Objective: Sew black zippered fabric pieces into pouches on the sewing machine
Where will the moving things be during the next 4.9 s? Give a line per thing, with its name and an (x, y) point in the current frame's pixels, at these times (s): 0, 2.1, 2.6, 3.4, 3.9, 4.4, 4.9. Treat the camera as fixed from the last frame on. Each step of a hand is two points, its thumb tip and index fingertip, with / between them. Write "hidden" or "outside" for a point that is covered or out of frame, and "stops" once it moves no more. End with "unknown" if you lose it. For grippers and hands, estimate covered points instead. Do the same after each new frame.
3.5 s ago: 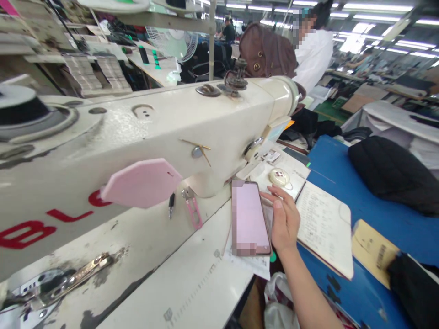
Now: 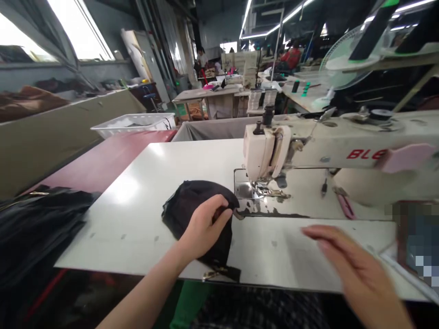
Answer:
black zippered fabric pouch: (200, 219) (209, 204) (195, 219) (200, 214) (205, 219) (207, 216) (204, 215)
left hand: (233, 212)/(232, 216) (199, 212)/(197, 211) (176, 203)/(181, 213) (188, 199)/(186, 197) (190, 200)/(190, 207) (188, 207)/(188, 215) (188, 210)/(187, 216)

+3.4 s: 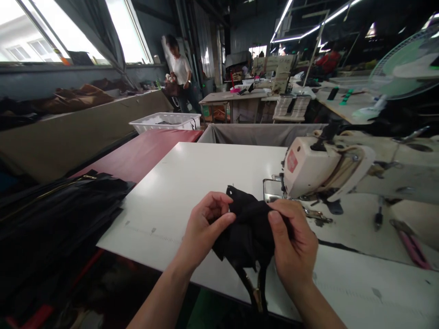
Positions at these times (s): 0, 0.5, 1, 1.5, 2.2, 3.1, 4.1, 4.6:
black zippered fabric pouch: (247, 230) (251, 235) (254, 234) (251, 232) (252, 244) (253, 245) (258, 246) (264, 248)
left hand: (234, 210)/(229, 207) (236, 212)/(232, 218) (234, 219)/(232, 228) (233, 222)/(231, 228) (229, 227)/(233, 229) (229, 224)/(232, 231) (230, 234)/(235, 236) (235, 233)/(241, 237)
right hand: (273, 216)/(266, 210) (270, 223)/(264, 226) (275, 220)/(269, 229) (272, 219)/(267, 229) (264, 220)/(271, 241) (268, 225)/(271, 244) (273, 245)/(300, 266) (281, 239)/(279, 243)

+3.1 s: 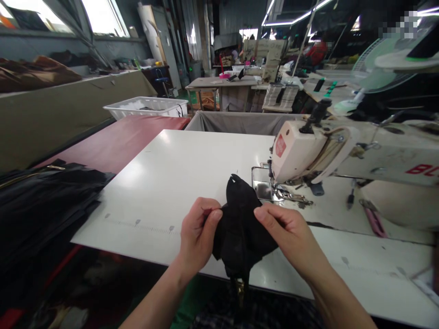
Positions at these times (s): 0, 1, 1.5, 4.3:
black zippered fabric pouch: (240, 228) (245, 229) (251, 230) (240, 180)
left hand: (216, 210)/(219, 217) (218, 219)/(222, 221) (222, 218)/(229, 222) (241, 130)/(250, 143)
right hand: (255, 208)/(258, 226) (259, 227)/(284, 244) (268, 221)/(266, 224) (282, 220)/(270, 201)

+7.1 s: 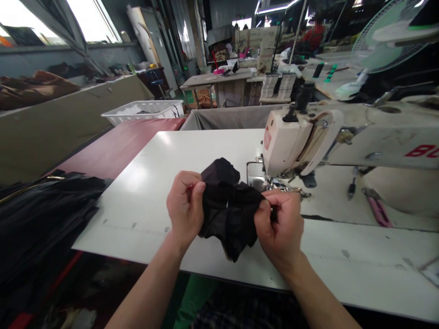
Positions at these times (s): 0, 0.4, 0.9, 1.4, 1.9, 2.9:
black zippered fabric pouch: (228, 210) (224, 226) (232, 234) (241, 236) (240, 237) (244, 237)
left hand: (198, 183)/(200, 192) (201, 195)/(205, 210) (212, 200)/(217, 219) (213, 205)/(216, 226) (218, 206)/(224, 222) (231, 224)/(226, 237)
right hand: (262, 204)/(263, 205) (252, 218)/(252, 204) (260, 210)/(249, 213) (265, 216)/(259, 223) (246, 222)/(247, 226) (251, 222)/(247, 222)

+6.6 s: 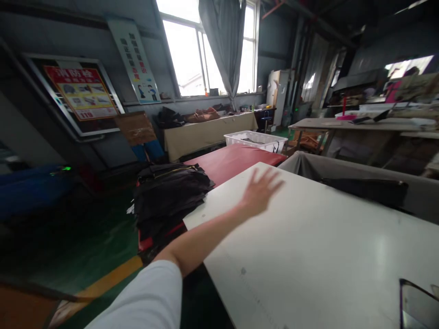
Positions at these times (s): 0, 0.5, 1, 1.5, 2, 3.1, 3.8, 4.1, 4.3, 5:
black zippered fabric piece: (175, 179) (168, 195) (278, 276) (302, 283) outside outside hidden hidden hidden hidden
left hand: (269, 193)/(285, 185) (191, 183)/(191, 180) (283, 257)/(296, 245) (311, 263)/(306, 263) (343, 311)/(339, 317) outside outside outside outside outside

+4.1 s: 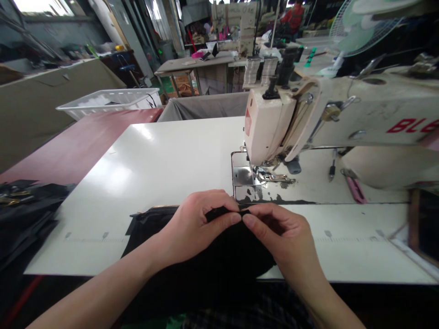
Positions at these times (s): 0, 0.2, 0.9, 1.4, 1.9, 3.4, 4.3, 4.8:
black zippered fabric piece: (199, 260) (198, 263) (197, 272) (198, 275) (198, 275) (217, 217) (213, 201) (213, 199)
left hand: (238, 215)/(238, 220) (237, 217)/(235, 221) (235, 221)/(233, 228) (233, 216)/(232, 219) (236, 217)/(236, 210) (256, 188)/(254, 190) (250, 175)/(250, 174) (249, 175)/(250, 172)
right hand: (243, 218)/(243, 218) (254, 209)/(245, 204) (241, 237)/(240, 210) (252, 230)/(242, 218) (242, 231)/(239, 225) (269, 218)/(258, 198) (264, 202)/(254, 185) (262, 199)/(253, 185)

